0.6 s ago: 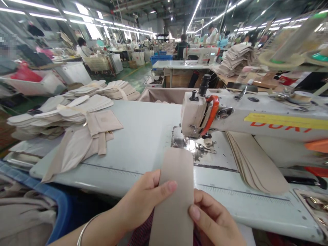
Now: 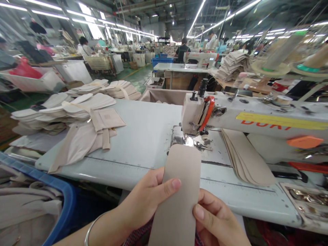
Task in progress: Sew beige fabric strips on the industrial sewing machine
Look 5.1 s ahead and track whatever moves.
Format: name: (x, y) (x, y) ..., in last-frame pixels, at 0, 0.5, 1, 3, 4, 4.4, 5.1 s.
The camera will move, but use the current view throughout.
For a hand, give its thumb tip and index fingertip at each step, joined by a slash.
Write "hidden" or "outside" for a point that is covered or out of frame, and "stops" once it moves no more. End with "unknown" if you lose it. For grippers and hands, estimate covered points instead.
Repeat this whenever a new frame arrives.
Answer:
beige rounded fabric strip: (178, 195) (175, 187) (186, 174) (186, 168) (192, 175) stops
beige zippered fabric pocket: (107, 119) (107, 119) (107, 119) (109, 110) (171, 166) stops
left hand: (182, 181)/(183, 189) (179, 163)/(180, 168) (181, 154)/(185, 152) (90, 105)/(91, 103) (182, 141)/(182, 143) (182, 141)/(183, 144) (182, 151)/(186, 147)
right hand: (198, 211)/(190, 207) (195, 204)/(189, 187) (194, 191)/(188, 174) (199, 162)/(188, 157) (192, 153)/(186, 144) stops

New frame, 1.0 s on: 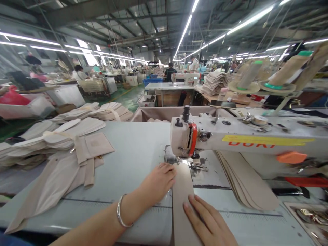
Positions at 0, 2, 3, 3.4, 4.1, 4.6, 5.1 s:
beige rounded fabric strip: (183, 205) (182, 197) (190, 205) (190, 206) (190, 208) (189, 205) (189, 203)
beige zippered fabric pocket: (94, 146) (94, 141) (165, 198) (167, 198) (168, 199) (166, 191) (164, 180)
left hand: (176, 180)/(180, 176) (71, 139)/(73, 135) (176, 164)/(176, 166) (176, 164)/(177, 166) (176, 176)/(181, 170) (176, 198)/(183, 189) (177, 216)/(182, 210)
right hand: (194, 228)/(185, 206) (197, 187)/(184, 182) (187, 177)/(180, 166) (187, 177)/(180, 168) (189, 178)/(180, 168) stops

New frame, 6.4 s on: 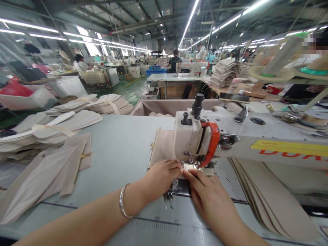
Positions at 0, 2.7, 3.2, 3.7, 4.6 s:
beige rounded fabric strip: (280, 197) (186, 205) (185, 197) (187, 206) (192, 224)
beige zippered fabric pocket: (40, 179) (40, 179) (40, 179) (31, 178) (157, 214)
left hand: (179, 174)/(184, 176) (177, 185)/(184, 172) (134, 172)/(144, 162) (33, 152)/(42, 149) (170, 168)/(174, 170)

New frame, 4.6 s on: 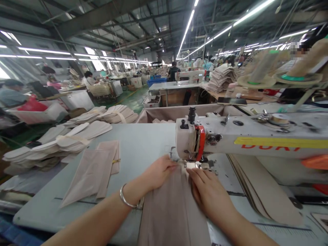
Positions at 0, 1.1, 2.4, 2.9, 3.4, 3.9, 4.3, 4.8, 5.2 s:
beige rounded fabric strip: (196, 215) (199, 214) (200, 217) (198, 213) (193, 193) (190, 177) (187, 169) (186, 165) hidden
beige zippered fabric pocket: (165, 208) (172, 204) (174, 208) (172, 189) (169, 171) (169, 158) (168, 149) stops
left hand: (175, 167)/(178, 169) (182, 165)/(183, 167) (180, 188)/(190, 181) (190, 231)/(192, 223) (184, 206)/(193, 203) (184, 181)/(189, 183) (183, 170)/(187, 172) (180, 166)/(186, 169) (179, 165)/(185, 167)

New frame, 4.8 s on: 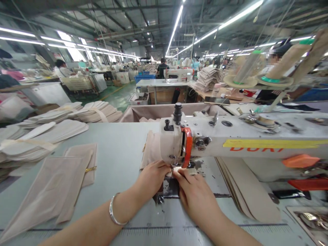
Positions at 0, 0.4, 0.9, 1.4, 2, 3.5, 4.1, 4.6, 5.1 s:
beige rounded fabric strip: (250, 189) (250, 189) (248, 182) (252, 190) (241, 178) (177, 213) (176, 213) (177, 208) (178, 203)
beige zippered fabric pocket: (46, 191) (46, 191) (46, 191) (46, 191) (46, 191) (46, 191) (46, 191) (46, 194) (7, 193)
left hand: (167, 170)/(173, 173) (165, 169)/(172, 171) (166, 168)/(170, 168) (160, 171)/(164, 164) (162, 176)/(167, 170) (169, 186)/(175, 178) (170, 187)/(176, 177) (91, 154)/(89, 153) outside
right hand: (184, 186)/(174, 173) (181, 186)/(174, 172) (248, 196)/(249, 185) (268, 195)/(271, 194) (243, 187)/(260, 179) (194, 225)/(189, 202) (193, 221)/(188, 199) unknown

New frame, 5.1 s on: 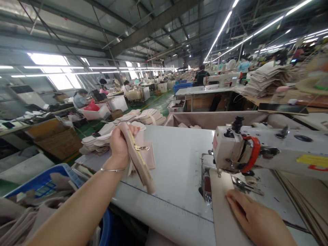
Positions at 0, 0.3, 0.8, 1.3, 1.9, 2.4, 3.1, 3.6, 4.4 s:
beige rounded fabric strip: (225, 210) (227, 216) (228, 224) (239, 237) (240, 234) (240, 235) (240, 235) (239, 229) (230, 204)
beige zippered fabric pocket: (137, 156) (179, 189) (186, 199) (206, 214) (209, 213) (210, 216) (210, 216) (205, 198) (203, 175)
left hand: (126, 126)/(128, 136) (165, 138)/(165, 145) (193, 168)/(192, 168) (216, 179)/(215, 180) (216, 175)/(217, 177) (219, 190)/(224, 187) (216, 187)/(223, 182) outside (218, 214)/(231, 213)
right hand: (231, 203)/(228, 196) (232, 202)/(228, 200) (237, 199)/(223, 187) (234, 198)/(223, 181) (233, 197)/(222, 179) (234, 198)/(222, 183) (234, 197)/(222, 181) (235, 198)/(223, 183) (235, 199)/(223, 183)

